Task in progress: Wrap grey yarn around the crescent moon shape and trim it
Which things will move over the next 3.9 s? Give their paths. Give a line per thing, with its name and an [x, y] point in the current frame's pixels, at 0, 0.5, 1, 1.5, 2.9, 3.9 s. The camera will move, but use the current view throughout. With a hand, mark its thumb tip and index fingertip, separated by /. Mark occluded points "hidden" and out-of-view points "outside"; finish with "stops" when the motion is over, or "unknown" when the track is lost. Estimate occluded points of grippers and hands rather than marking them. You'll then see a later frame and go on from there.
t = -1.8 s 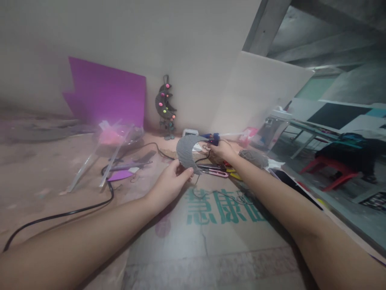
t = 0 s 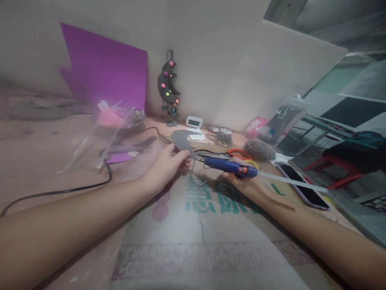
blue hot glue gun: [232, 168] [231, 167] [231, 168] [232, 167] [231, 163] [210, 130]
right hand: [221, 172]/[227, 172] [221, 173]/[227, 173] [222, 172]/[227, 173] [223, 171]/[228, 171] [223, 166]/[228, 168] [209, 135]/[211, 134]

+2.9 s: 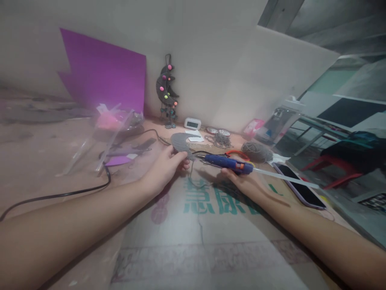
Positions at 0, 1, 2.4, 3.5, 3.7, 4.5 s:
grey yarn-wrapped crescent moon: [179, 143] [180, 137] [179, 134] [194, 151] [197, 159] [200, 160]
blue hot glue gun: [229, 164] [208, 132] stops
left hand: [189, 154]/[187, 154] [194, 158]/[189, 156] [196, 158]/[193, 156] [195, 164]/[190, 149] [196, 167]/[200, 161] [202, 180]/[203, 170]
right hand: [221, 167]/[226, 169] [207, 136]/[209, 135] [202, 173]/[198, 164] [209, 169]/[211, 176] [209, 169]/[210, 175] [213, 165]/[213, 172]

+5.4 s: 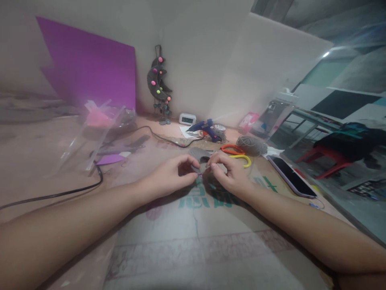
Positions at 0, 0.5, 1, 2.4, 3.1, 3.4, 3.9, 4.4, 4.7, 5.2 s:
grey yarn-wrapped crescent moon: [195, 155] [196, 156] [193, 155] [192, 151] [198, 160] [188, 150] [179, 200] [178, 203] [173, 216] [172, 223]
left hand: [195, 177]/[199, 170] [197, 178]/[199, 170] [198, 171]/[196, 164] [196, 163]/[199, 160] [191, 166]/[200, 165] [191, 154]/[192, 148] [197, 160]/[196, 161] [197, 163]/[202, 163] [200, 175]/[206, 174] [203, 181]/[208, 180]
right hand: [212, 165]/[212, 172] [211, 164]/[212, 171] [214, 166]/[214, 174] [211, 164]/[201, 164] [209, 162]/[203, 153] [216, 159]/[206, 159] [207, 169]/[208, 162] [210, 169]/[206, 171] [209, 173]/[205, 173] [206, 166]/[205, 170]

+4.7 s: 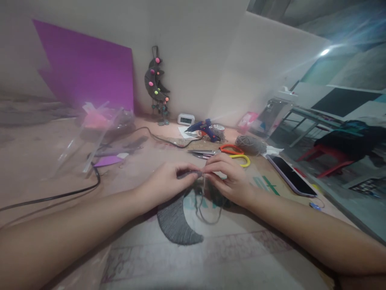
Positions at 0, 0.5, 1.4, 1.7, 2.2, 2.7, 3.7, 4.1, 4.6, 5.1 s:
grey yarn-wrapped crescent moon: [171, 217] [170, 224] [173, 204] [174, 203] [171, 201] [163, 216] [180, 188] [174, 166] [175, 145] [171, 143]
left hand: [198, 175]/[204, 174] [200, 182]/[206, 181] [196, 165]/[200, 163] [194, 164]/[196, 158] [193, 164]/[197, 165] [198, 176]/[203, 178] [200, 183]/[202, 169] [196, 165]/[196, 169] [195, 163]/[187, 178] [191, 158]/[184, 175]
right hand: [206, 173]/[202, 173] [204, 166]/[203, 170] [210, 160]/[202, 161] [199, 181]/[200, 179] [220, 156]/[217, 170] [219, 140]/[218, 139] [203, 174]/[201, 174] [207, 174]/[194, 166] [206, 168]/[207, 168] [197, 185]/[199, 177]

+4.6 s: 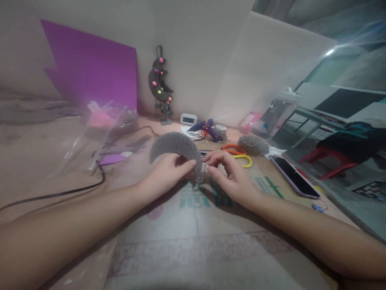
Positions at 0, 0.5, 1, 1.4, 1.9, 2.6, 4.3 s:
grey yarn-wrapped crescent moon: [179, 144] [175, 142] [175, 142] [175, 143] [176, 143] [170, 140] [161, 139]
small pink thread snips: [207, 156] [207, 156] [207, 156] [207, 156] [207, 156] [206, 156] [198, 175]
left hand: [198, 162]/[190, 177] [195, 158]/[187, 174] [192, 158]/[187, 175] [192, 158]/[188, 176] [197, 162]/[186, 178] [191, 153]/[182, 170] [182, 144]/[180, 159]
right hand: [209, 168]/[210, 168] [200, 184]/[202, 176] [202, 176]/[202, 178] [202, 175]/[202, 178] [203, 174]/[201, 175] [214, 159]/[211, 159] [203, 178]/[197, 173]

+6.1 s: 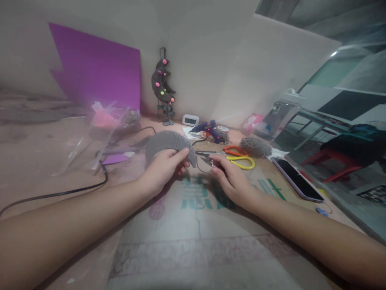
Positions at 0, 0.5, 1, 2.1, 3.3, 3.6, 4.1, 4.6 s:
blue hot glue gun: [207, 128] [207, 128] [207, 128] [207, 129] [230, 170] stops
small pink thread snips: [207, 160] [212, 161] [207, 168] [204, 169] stops
right hand: [212, 168]/[206, 159] [210, 167]/[208, 161] [205, 172]/[205, 168] [206, 136]/[209, 134] [218, 177]/[221, 173] [218, 175]/[224, 175] stops

